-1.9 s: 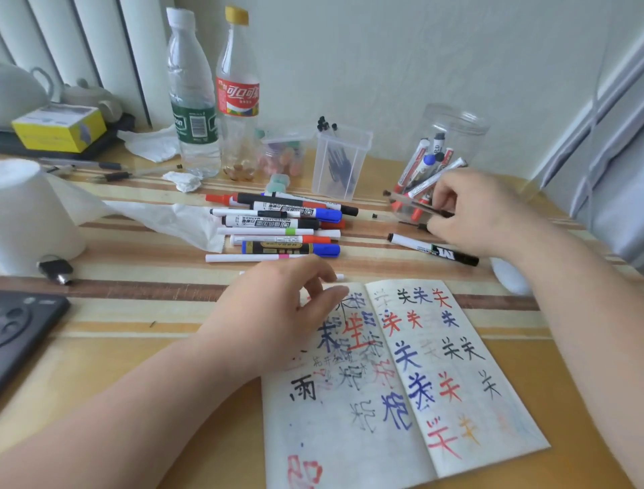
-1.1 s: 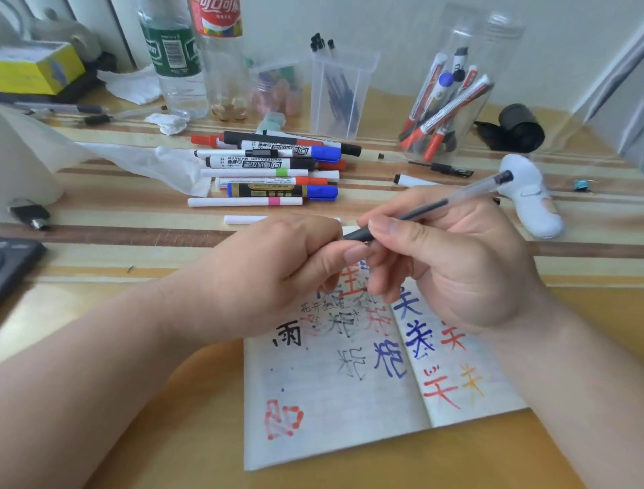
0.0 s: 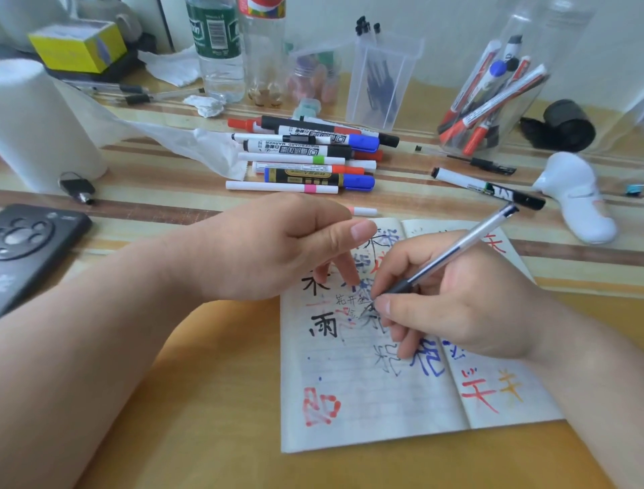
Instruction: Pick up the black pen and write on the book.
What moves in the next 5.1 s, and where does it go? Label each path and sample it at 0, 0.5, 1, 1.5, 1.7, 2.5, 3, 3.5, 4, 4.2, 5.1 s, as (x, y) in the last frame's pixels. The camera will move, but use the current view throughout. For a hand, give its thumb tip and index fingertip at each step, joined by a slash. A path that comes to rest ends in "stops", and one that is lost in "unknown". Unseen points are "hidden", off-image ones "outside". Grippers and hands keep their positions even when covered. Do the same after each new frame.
black gel pen with clear barrel: (441, 260) (434, 266) (430, 266) (432, 264) (433, 265) (494, 219) (469, 227) (455, 206) (471, 168) (483, 144) hidden
left hand: (370, 223)/(353, 267) (375, 227)/(356, 269) (345, 225)/(340, 267) (361, 231)/(350, 272) (364, 239)/(352, 271) (381, 272)/(367, 262) (394, 270)/(372, 261) (383, 251)/(354, 245) (407, 222)/(377, 214) (394, 196)/(365, 174) (354, 183)/(358, 190)
right hand: (374, 303)/(380, 300) (374, 300)/(380, 305) (370, 301)/(378, 306) (371, 298)/(382, 303) (371, 302)/(381, 308) (423, 250)/(423, 245) (396, 258)/(410, 234) (428, 219)/(431, 217) (440, 182)/(430, 182) (455, 153)/(441, 152) outside

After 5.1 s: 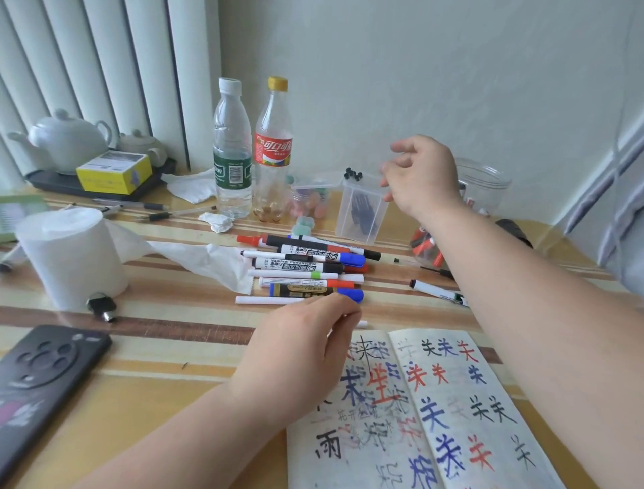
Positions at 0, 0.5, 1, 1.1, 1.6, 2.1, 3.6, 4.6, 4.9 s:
black gel pen with clear barrel: (430, 268) (430, 268) (424, 273) (426, 274) (430, 288) (422, 291) (451, 373) (446, 376) (445, 379)
left hand: (352, 314)/(354, 317) (369, 332)/(371, 333) (371, 337)/(371, 338) (369, 335)/(370, 338) (375, 342)/(373, 345) (392, 343)/(374, 316) (394, 373)/(378, 388) stops
right hand: (390, 163)/(391, 148) (442, 274)/(426, 271) (447, 278)/(435, 279) (445, 277)/(439, 278) (441, 288)/(425, 282) (409, 279)/(413, 290) (411, 414)/(413, 414) (410, 417)/(406, 413) (405, 420)/(406, 418)

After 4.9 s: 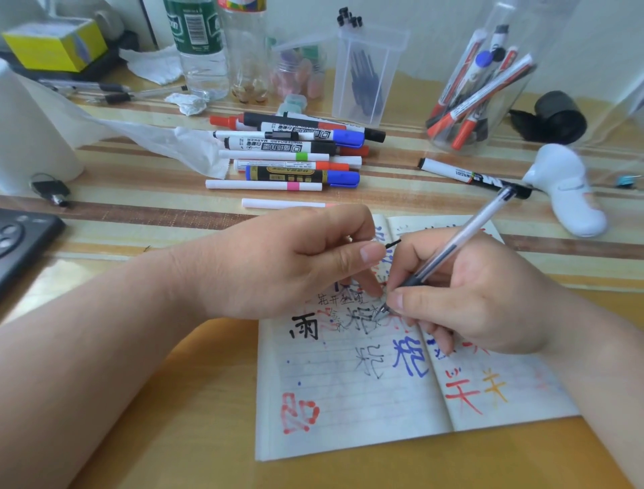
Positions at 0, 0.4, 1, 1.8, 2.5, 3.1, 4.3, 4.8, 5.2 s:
black gel pen with clear barrel: (446, 251) (476, 218) (486, 217) (464, 227) (427, 213) (412, 201) (401, 203) (377, 228) (382, 163)
left hand: (380, 247)/(364, 267) (378, 241)/(359, 261) (383, 257)/(357, 253) (386, 253)/(356, 244) (369, 231)/(357, 244) (364, 205)/(362, 200) (343, 162)/(344, 164) (356, 155)/(340, 175) (292, 119)/(306, 104)
right hand: (391, 296)/(392, 295) (420, 267)/(427, 265) (416, 249)/(422, 235) (395, 230)/(400, 249) (447, 196)/(429, 214) (446, 178)/(432, 190) (441, 207)/(425, 213) (384, 238)/(385, 243) (371, 170)/(383, 176)

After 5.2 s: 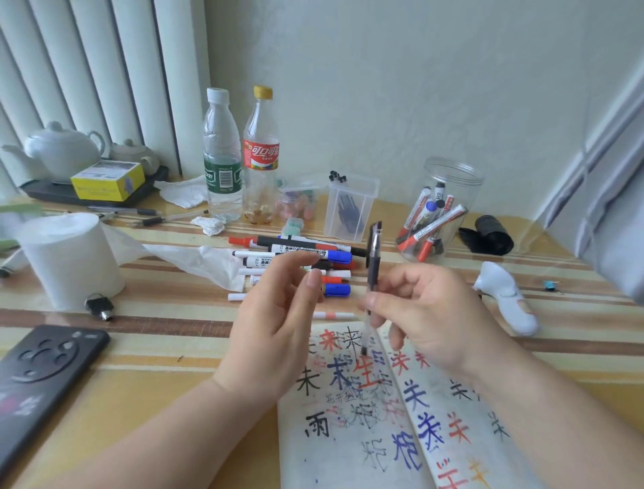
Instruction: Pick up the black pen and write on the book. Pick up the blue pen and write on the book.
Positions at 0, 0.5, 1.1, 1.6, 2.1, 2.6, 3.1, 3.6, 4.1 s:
black gel pen with clear barrel: (370, 287) (372, 153) (360, 197) stops
black and gold marker with blue ends: (320, 288) (320, 288) (320, 288) (298, 290) (368, 278) (390, 341) (499, 311) (412, 366) (401, 373)
blue marker cap: (337, 289) (337, 289) (337, 289) (331, 287) (338, 310) (336, 342) (341, 346) (345, 349) (346, 350)
left hand: (316, 274)/(323, 261) (313, 274)/(325, 276) (257, 275)/(273, 290) (252, 274)/(264, 292) (345, 321)/(340, 296) (361, 347)/(330, 361) (339, 312)/(318, 352) (364, 329)/(345, 360) (363, 329)/(345, 362)
right hand: (364, 298)/(373, 303) (371, 149)/(368, 153) (340, 247)/(333, 245) (331, 289)/(317, 286) (344, 306)/(352, 301) (371, 330)/(361, 337) (502, 287)/(492, 305) (380, 390)/(378, 378) (370, 398)/(371, 391)

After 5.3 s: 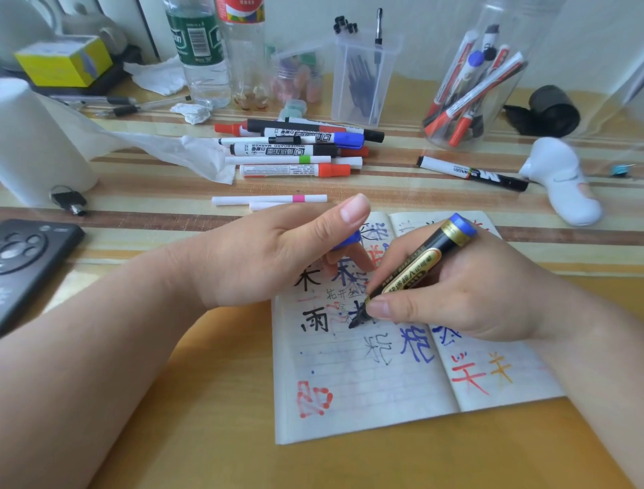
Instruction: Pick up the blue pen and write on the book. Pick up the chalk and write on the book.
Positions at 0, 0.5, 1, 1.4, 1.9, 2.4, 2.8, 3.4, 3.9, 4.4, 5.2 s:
black and gold marker with blue ends: (416, 268) (442, 242) (476, 202) (422, 215) (381, 220) (400, 183) (409, 166) outside outside (478, 88) (478, 88)
blue marker cap: (348, 240) (347, 239) (355, 239) (347, 222) (315, 207) (346, 215) (382, 220) outside hidden hidden hidden
white chalk marker with peach band: (282, 206) (282, 206) (282, 206) (282, 206) (282, 206) (282, 206) (282, 206) (282, 206) (282, 206) (276, 200) (371, 153)
left hand: (371, 200)/(350, 260) (345, 219)/(336, 253) (373, 256)/(355, 239) (369, 235)/(368, 240) (342, 204)/(322, 222) (377, 222)/(351, 209) (372, 178)/(368, 172) (398, 211)/(400, 187) (347, 198)/(357, 204) (173, 82)/(227, 172) (350, 213)/(338, 206)
right hand: (364, 309)/(373, 292) (403, 284)/(409, 279) (429, 222)/(423, 219) (437, 217)/(396, 187) (402, 226)/(401, 212) (414, 189)/(416, 183) (411, 153)/(420, 143) outside outside (301, 197)/(287, 194) (344, 172)/(350, 186)

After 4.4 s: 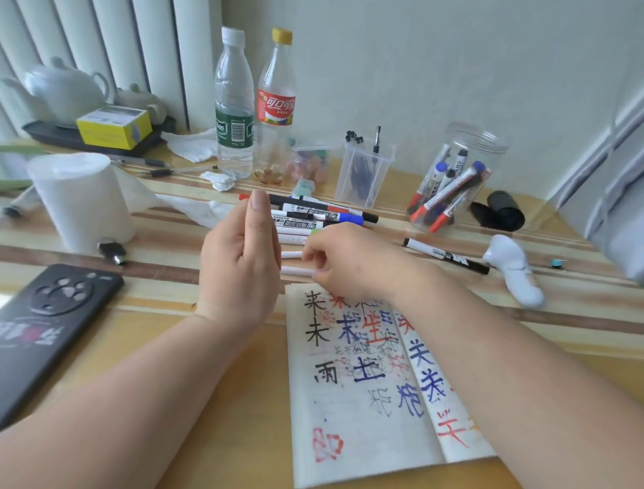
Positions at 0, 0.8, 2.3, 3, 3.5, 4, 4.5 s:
white chalk marker with peach band: (302, 271) (388, 262) (378, 353) (377, 361) (374, 366) (378, 360) (379, 361)
left hand: (253, 190)/(271, 248) (361, 287)/(350, 280) (357, 279)/(337, 309) stops
right hand: (315, 266)/(302, 262) (362, 259)/(363, 267) (352, 369)/(352, 366) (342, 376)/(346, 376) (339, 384)/(345, 384) (343, 378)/(352, 381) (345, 382)/(351, 383)

